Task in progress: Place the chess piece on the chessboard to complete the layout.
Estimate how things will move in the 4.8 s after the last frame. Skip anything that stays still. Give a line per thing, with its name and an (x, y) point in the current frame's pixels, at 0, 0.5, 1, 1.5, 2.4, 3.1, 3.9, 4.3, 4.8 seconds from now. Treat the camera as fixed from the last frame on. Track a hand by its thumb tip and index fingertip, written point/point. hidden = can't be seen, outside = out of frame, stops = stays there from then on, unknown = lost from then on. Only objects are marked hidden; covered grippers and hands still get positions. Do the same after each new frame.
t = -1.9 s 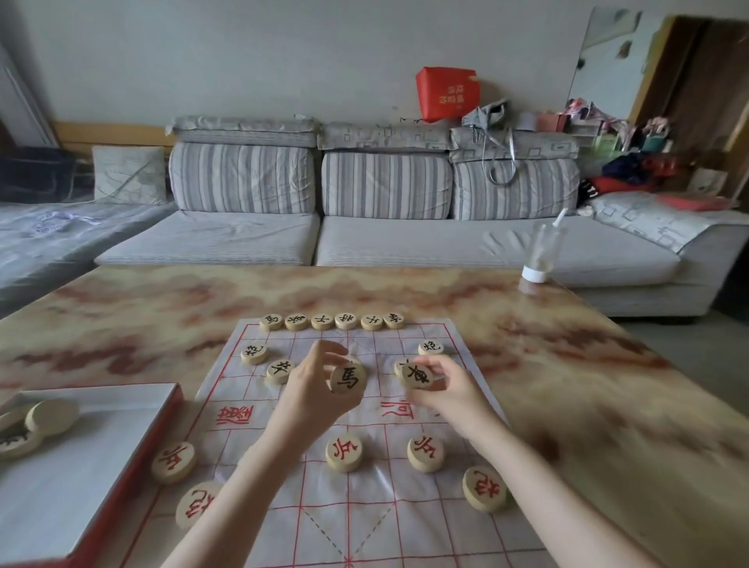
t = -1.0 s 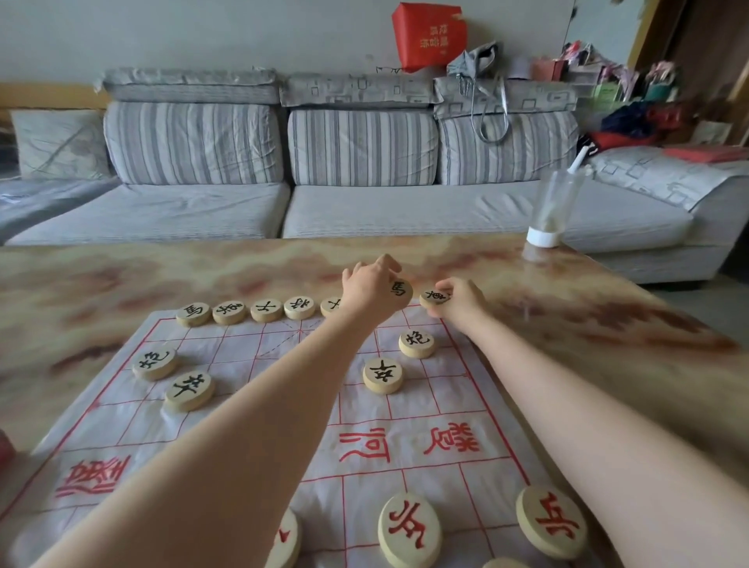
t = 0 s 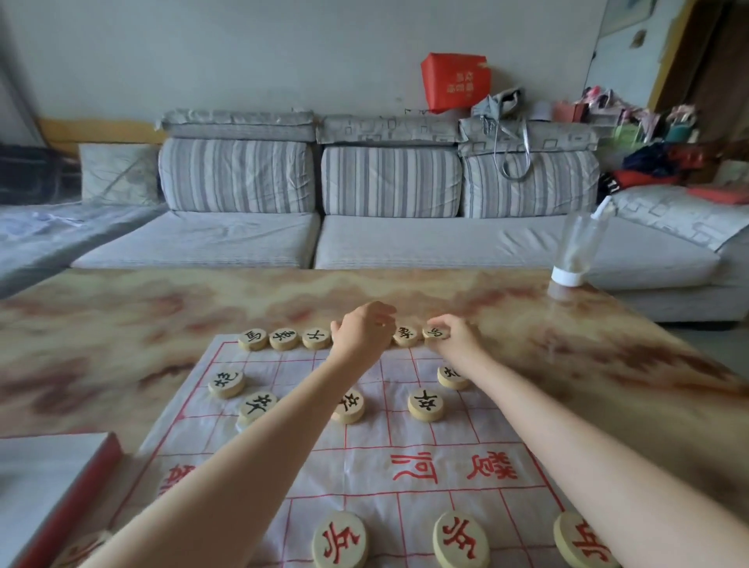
black soldier chess piece: hidden hidden hidden outside outside (180, 342) (186, 362) (168, 409) (168, 413)
red elephant chess piece: outside outside outside outside outside (163, 430) (216, 412) (207, 418) (238, 437)
left hand: (391, 321)/(398, 310) (133, 360)/(158, 343) outside outside outside (185, 355)/(176, 328) (195, 375)/(191, 358) (168, 419)/(172, 399) (163, 407)/(154, 379)
right hand: (426, 339)/(427, 322) (216, 354)/(218, 339) outside outside outside/(6, 449) (134, 449)/(162, 389) (198, 428)/(209, 380) (190, 438)/(201, 387) (226, 458)/(237, 401)

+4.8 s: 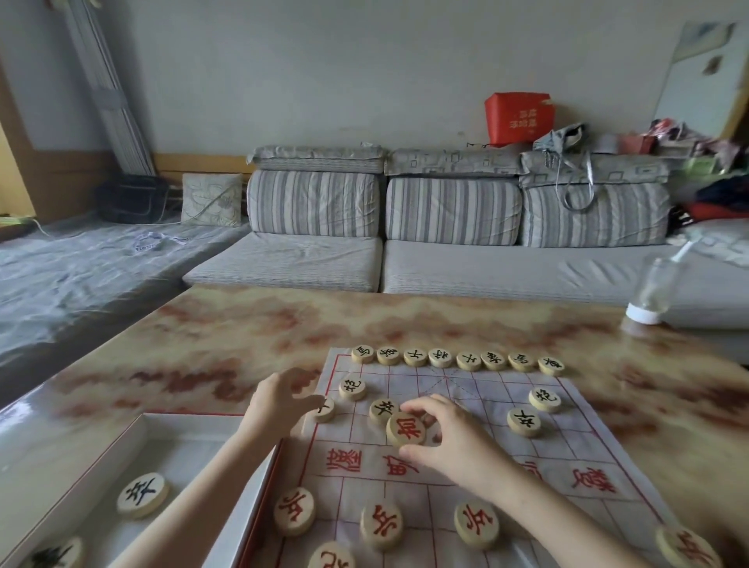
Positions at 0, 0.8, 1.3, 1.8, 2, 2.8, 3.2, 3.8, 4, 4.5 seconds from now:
red elephant chess piece: (406, 429) outside outside outside stops
black soldier chess piece: (143, 494) (143, 494) (143, 494) (143, 494) (143, 494) (133, 498) (143, 509) (291, 447) (371, 437) (611, 448)
black chariot chess piece: (53, 556) (53, 556) (53, 556) (53, 556) (53, 556) (66, 556) (77, 548) (227, 461) (301, 443) (467, 432)
left hand: (325, 402)/(313, 380) outside/(386, 554) outside outside outside (56, 556)/(66, 533) (83, 560)/(87, 528) (249, 480)/(240, 433) (323, 457)/(317, 420) (487, 458)/(470, 415)
right hand: (395, 443)/(395, 402) outside outside outside outside (124, 528)/(133, 467) (132, 520)/(145, 489) (267, 457)/(289, 418) (349, 448)/(365, 410) (593, 454)/(603, 432)

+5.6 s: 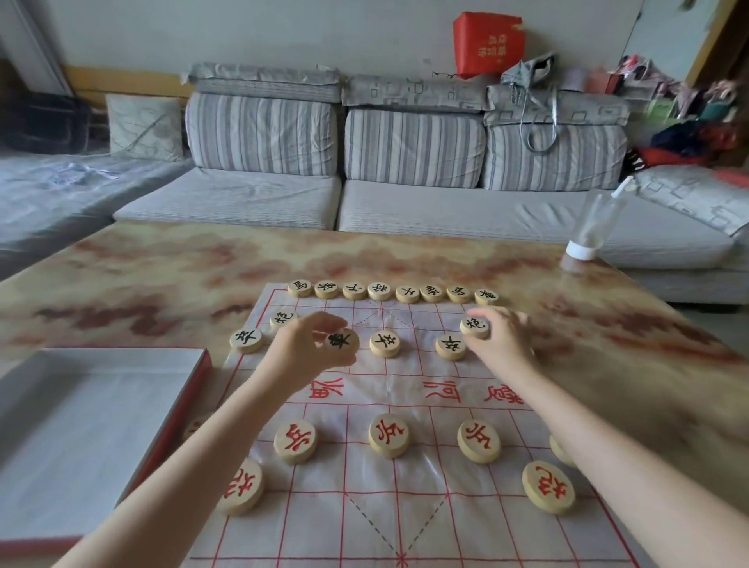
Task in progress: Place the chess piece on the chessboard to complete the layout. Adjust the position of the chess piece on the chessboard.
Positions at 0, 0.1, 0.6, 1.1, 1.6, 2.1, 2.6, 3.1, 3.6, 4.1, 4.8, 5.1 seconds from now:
black chariot chess piece: (341, 341) (323, 330) (273, 285) stops
left hand: (353, 356)/(346, 322) (336, 340)/(329, 312) (284, 290)/(274, 273) (284, 293)/(271, 273) (258, 277)/(255, 263) (234, 385)/(250, 367) outside/(111, 562) outside outside outside outside outside
right hand: (465, 332)/(467, 312) (419, 324)/(415, 307) (321, 314)/(313, 306) (323, 315)/(311, 309) (322, 325)/(310, 315) (277, 443)/(270, 416) outside outside outside outside outside outside

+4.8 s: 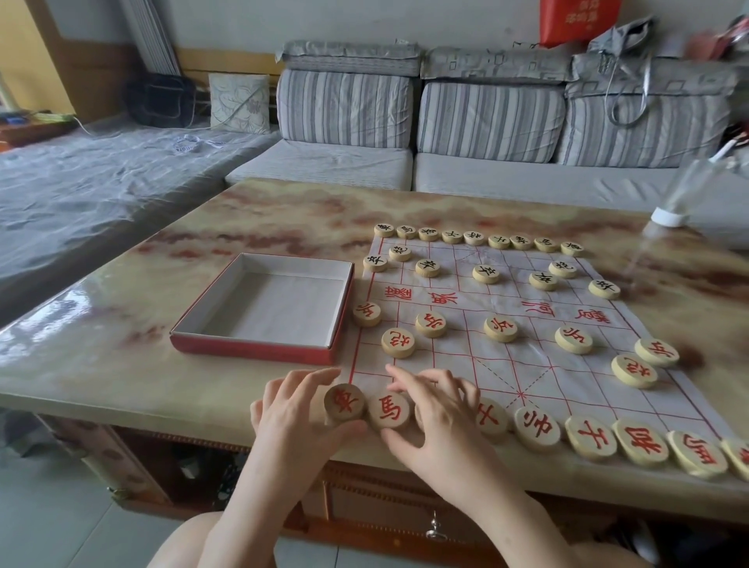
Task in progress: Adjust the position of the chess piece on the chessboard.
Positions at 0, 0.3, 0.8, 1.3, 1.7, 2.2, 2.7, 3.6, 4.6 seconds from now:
left hand: (367, 426)/(348, 363) (361, 417)/(351, 364) (362, 426)/(349, 375) (352, 411)/(345, 365) (356, 429)/(347, 367) (455, 415)/(462, 367) (458, 435)/(455, 383) (434, 427)/(455, 385) (440, 429)/(452, 382)
right hand: (381, 424)/(381, 355) (375, 425)/(380, 358) (374, 430)/(378, 385) (371, 432)/(380, 386) (373, 429)/(382, 373) (476, 405)/(473, 360) (469, 425)/(484, 393) (472, 430)/(464, 371) (475, 429)/(467, 372)

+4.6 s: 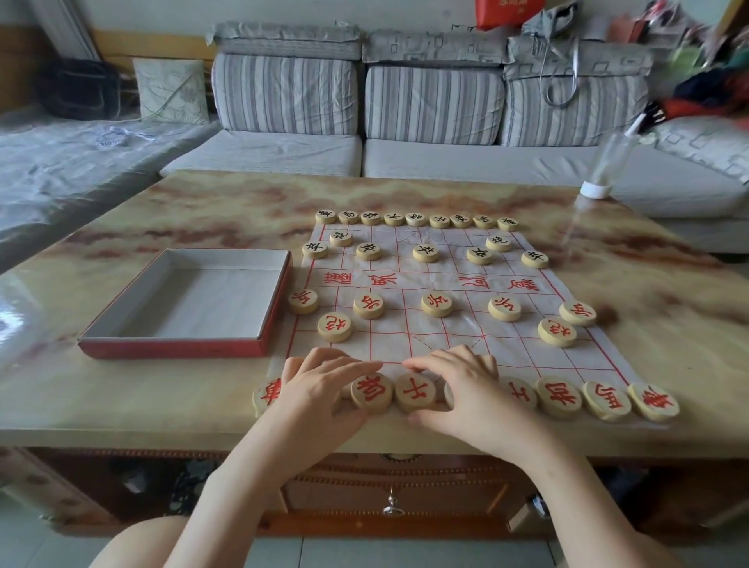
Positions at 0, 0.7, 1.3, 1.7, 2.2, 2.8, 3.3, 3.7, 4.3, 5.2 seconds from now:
left hand: (371, 406)/(384, 359) (389, 414)/(380, 358) (389, 411)/(379, 366) (456, 398)/(454, 355) (465, 399)/(485, 363) (477, 406)/(482, 371) (492, 414)/(472, 372) (490, 414)/(472, 377) (573, 410)/(554, 372) (600, 409)/(580, 360)
right hand: (404, 401)/(396, 347) (402, 401)/(400, 351) (398, 402)/(399, 356) (507, 380)/(507, 341) (513, 410)/(499, 356) (483, 406)/(489, 361) (501, 409)/(497, 365) (500, 407)/(498, 363) (618, 407)/(609, 364) (592, 413)/(585, 355)

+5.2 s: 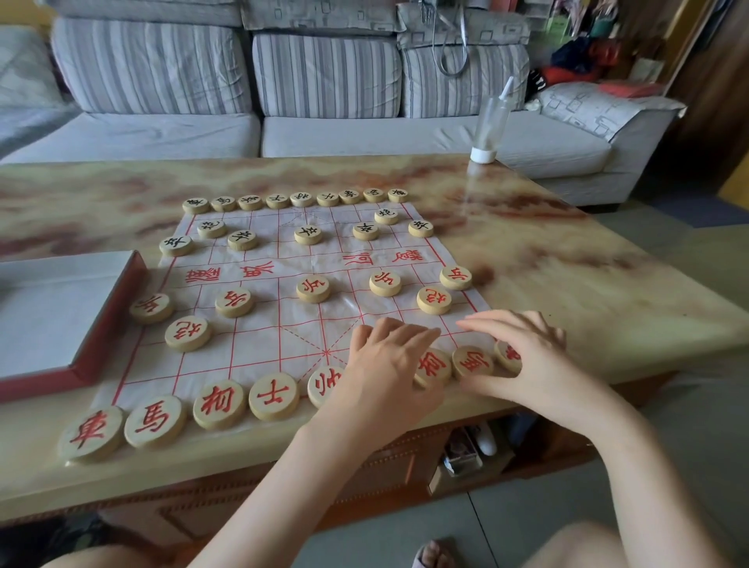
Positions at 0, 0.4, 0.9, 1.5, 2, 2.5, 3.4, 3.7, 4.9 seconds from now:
left hand: (453, 376)/(444, 327) (457, 377)/(428, 352) (451, 372)/(431, 349) (448, 374)/(433, 352) (460, 384)/(446, 346) (465, 400)/(477, 370) (444, 374)/(440, 355) (439, 380)/(435, 371) (454, 300)/(426, 277)
right hand: (452, 380)/(447, 321) (444, 373)/(449, 328) (465, 378)/(452, 334) (460, 378)/(454, 337) (523, 356)/(518, 309) (499, 370)/(507, 334) (503, 376)/(505, 325) (467, 382)/(455, 335) (448, 278)/(459, 255)

